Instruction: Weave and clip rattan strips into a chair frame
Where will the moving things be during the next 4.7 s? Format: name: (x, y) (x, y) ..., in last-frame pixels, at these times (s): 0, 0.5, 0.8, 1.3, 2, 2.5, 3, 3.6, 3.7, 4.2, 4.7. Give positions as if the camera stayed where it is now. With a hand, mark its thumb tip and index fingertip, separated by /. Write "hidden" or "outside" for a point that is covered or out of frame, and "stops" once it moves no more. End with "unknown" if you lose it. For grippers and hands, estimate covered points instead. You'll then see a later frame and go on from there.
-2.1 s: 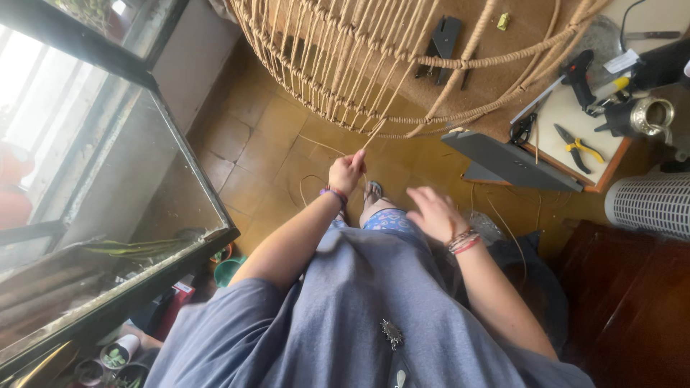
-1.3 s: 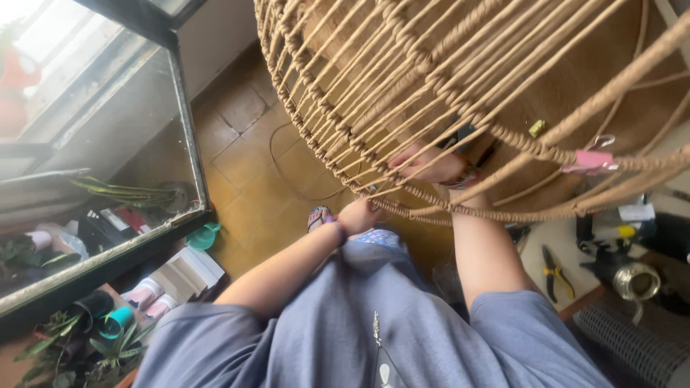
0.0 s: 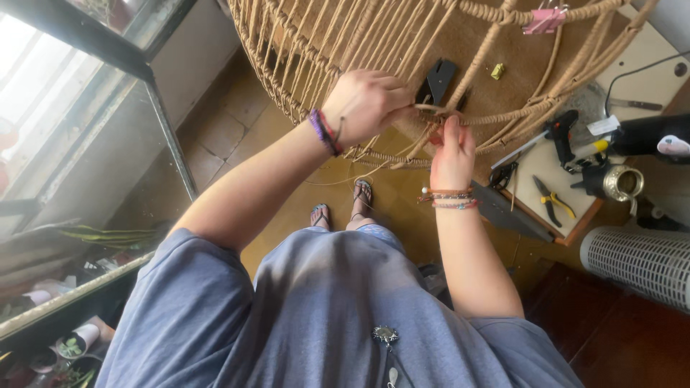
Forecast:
long tan rattan strip: (427, 108) (408, 171) (381, 181) (380, 206) (392, 192) (404, 253) (384, 204) (394, 181) (369, 180) (402, 121) outside
left hand: (418, 110)/(403, 107) (377, 191)/(364, 197) (360, 180)/(358, 172) (379, 180)/(378, 184) (371, 189)/(364, 179) (365, 191)/(361, 177) (373, 176)/(377, 191) (353, 180)/(369, 158) (348, 177)/(371, 150) (404, 149)/(407, 135) outside
right hand: (455, 121)/(448, 123) (459, 119)/(436, 138) (381, 191)/(373, 200) (383, 214)/(378, 215) (441, 206)/(409, 172) (425, 211)/(393, 209) (402, 179)/(388, 188) (383, 212)/(385, 192) (401, 204)/(400, 182) (399, 81)/(390, 88) outside

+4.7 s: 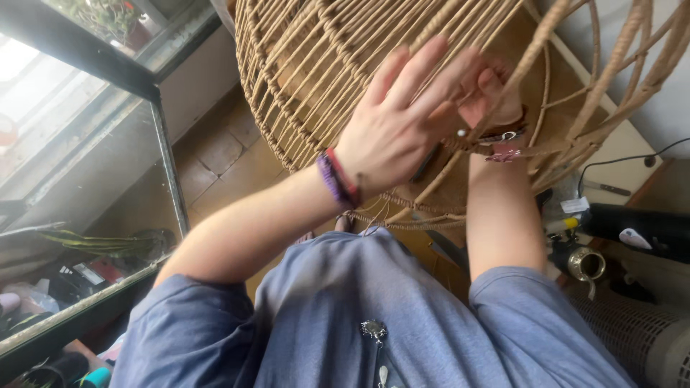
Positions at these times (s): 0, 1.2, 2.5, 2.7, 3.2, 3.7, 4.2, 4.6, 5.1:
long tan rattan strip: (453, 124) (400, 270) (390, 263) (387, 295) (384, 292) (390, 220) (447, 113) outside outside
left hand: (437, 123)/(455, 100) (368, 269)/(355, 266) (366, 242)/(373, 261) (362, 251)/(356, 237) (364, 250)/(364, 208) (361, 224)/(390, 186) (448, 147)/(439, 131) outside outside
right hand: (473, 86)/(467, 86) (488, 213)/(452, 189) (363, 292)/(369, 295) (431, 314)/(401, 258) (439, 286)/(418, 244) (468, 205)/(462, 192) (432, 115)/(439, 122) outside (462, 120)/(453, 117)

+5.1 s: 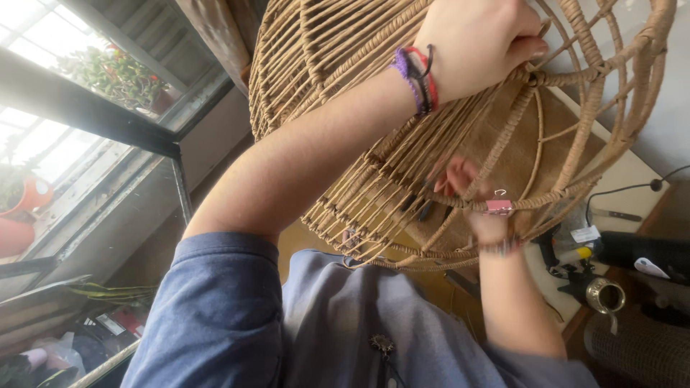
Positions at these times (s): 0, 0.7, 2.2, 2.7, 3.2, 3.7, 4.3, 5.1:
long tan rattan strip: (539, 38) (420, 261) (374, 306) (379, 298) (382, 297) (417, 292) (423, 215) (465, 161)
left hand: (541, 46)/(507, 51) (397, 283)/(393, 275) (373, 279)/(379, 279) (379, 282)/(384, 295) (375, 275)/(382, 266) (368, 262)/(389, 237) (399, 240)/(403, 206) (474, 185)/(460, 181)
right hand: (451, 172)/(443, 168) (444, 207)/(441, 197) (385, 305)/(377, 304) (375, 316)/(377, 322) (377, 314)/(374, 315) (420, 306)/(391, 311) (401, 199)/(397, 200) (452, 133)/(452, 140)

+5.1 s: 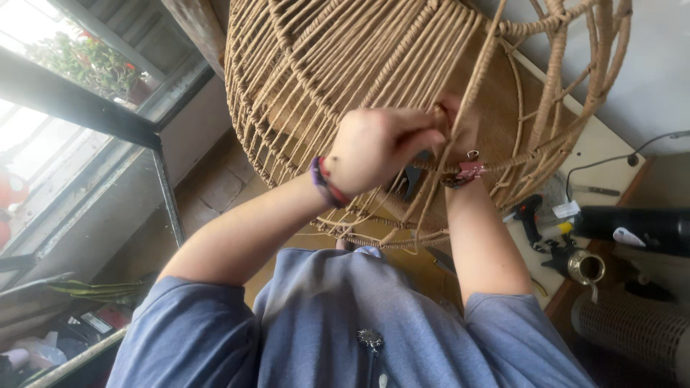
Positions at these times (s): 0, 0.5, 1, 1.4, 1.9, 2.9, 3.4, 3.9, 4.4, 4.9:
long tan rattan strip: (440, 124) (398, 255) (364, 322) (352, 285) (364, 279) (354, 301) (359, 308) (367, 280) (376, 235) (390, 210)
left hand: (445, 137)/(432, 136) (372, 277)/(364, 271) (348, 272)/(353, 277) (368, 252)/(374, 265) (363, 247)/(370, 255) (362, 253)/(368, 261) (363, 247)/(369, 257) (371, 224)/(377, 221) (373, 225)/(380, 225) (407, 221)/(406, 224)
right hand: (429, 102)/(429, 110) (443, 230)/(437, 209) (368, 340)/(368, 351) (344, 313)/(351, 313) (363, 303)/(369, 311) (354, 318)/(369, 313) (376, 319)/(383, 325) (373, 297)/(380, 310) (396, 252)/(386, 233) (389, 226)/(386, 217)

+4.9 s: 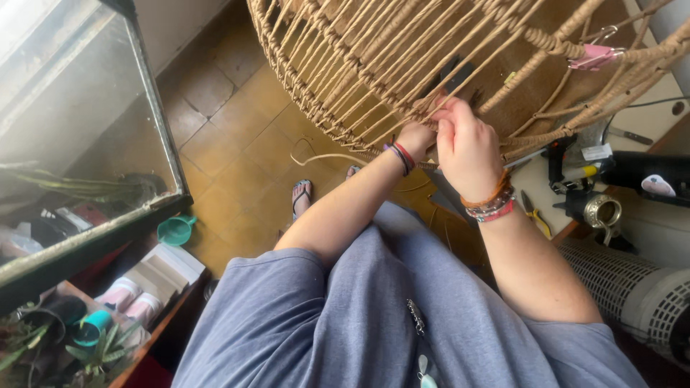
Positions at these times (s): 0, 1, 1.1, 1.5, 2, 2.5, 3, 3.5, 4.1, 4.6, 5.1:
long tan rattan strip: (429, 113) (488, 211) (398, 273) (392, 185) (401, 207) (409, 237) (414, 201) (368, 205) (374, 178) (381, 168) (394, 133)
left hand: (436, 135)/(432, 139) (384, 154)/(397, 163) (393, 158)/(402, 171) (388, 164)/(390, 178) (389, 164)/(395, 183) (385, 159)/(384, 175) (384, 156)/(392, 167) (370, 159)/(371, 164) (372, 154)/(378, 150) (375, 141)/(381, 149) (391, 120)/(391, 129)
right hand: (443, 121)/(440, 111) (480, 250)/(461, 236) (450, 253)/(434, 249) (420, 186)/(417, 156) (381, 231)/(382, 239) (464, 214)/(449, 221) (488, 177)/(459, 165) (384, 211)/(381, 209) (364, 196)/(367, 189) (388, 178)/(380, 171) (388, 138)/(388, 141)

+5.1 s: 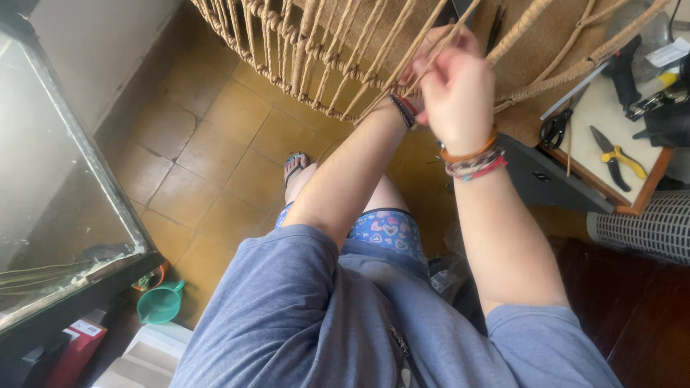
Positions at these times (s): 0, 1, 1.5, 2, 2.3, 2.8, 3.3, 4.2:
long tan rattan strip: (423, 70) (402, 172) (388, 179) (404, 157) (414, 166) (393, 180) (379, 118) (386, 151)
left hand: (408, 61)/(411, 74) (387, 163)/(400, 177) (379, 166)/(389, 181) (378, 150)/(387, 160) (371, 138)/(375, 133) (364, 129)/(371, 132) (368, 124)/(374, 137) (362, 135)/(367, 135)
right hand: (424, 68)/(423, 76) (410, 208)/(406, 200) (401, 211)/(399, 206) (404, 233)/(400, 233) (433, 212)/(394, 155) (407, 216)/(406, 219) (395, 138)/(389, 120) (409, 153)/(396, 153)

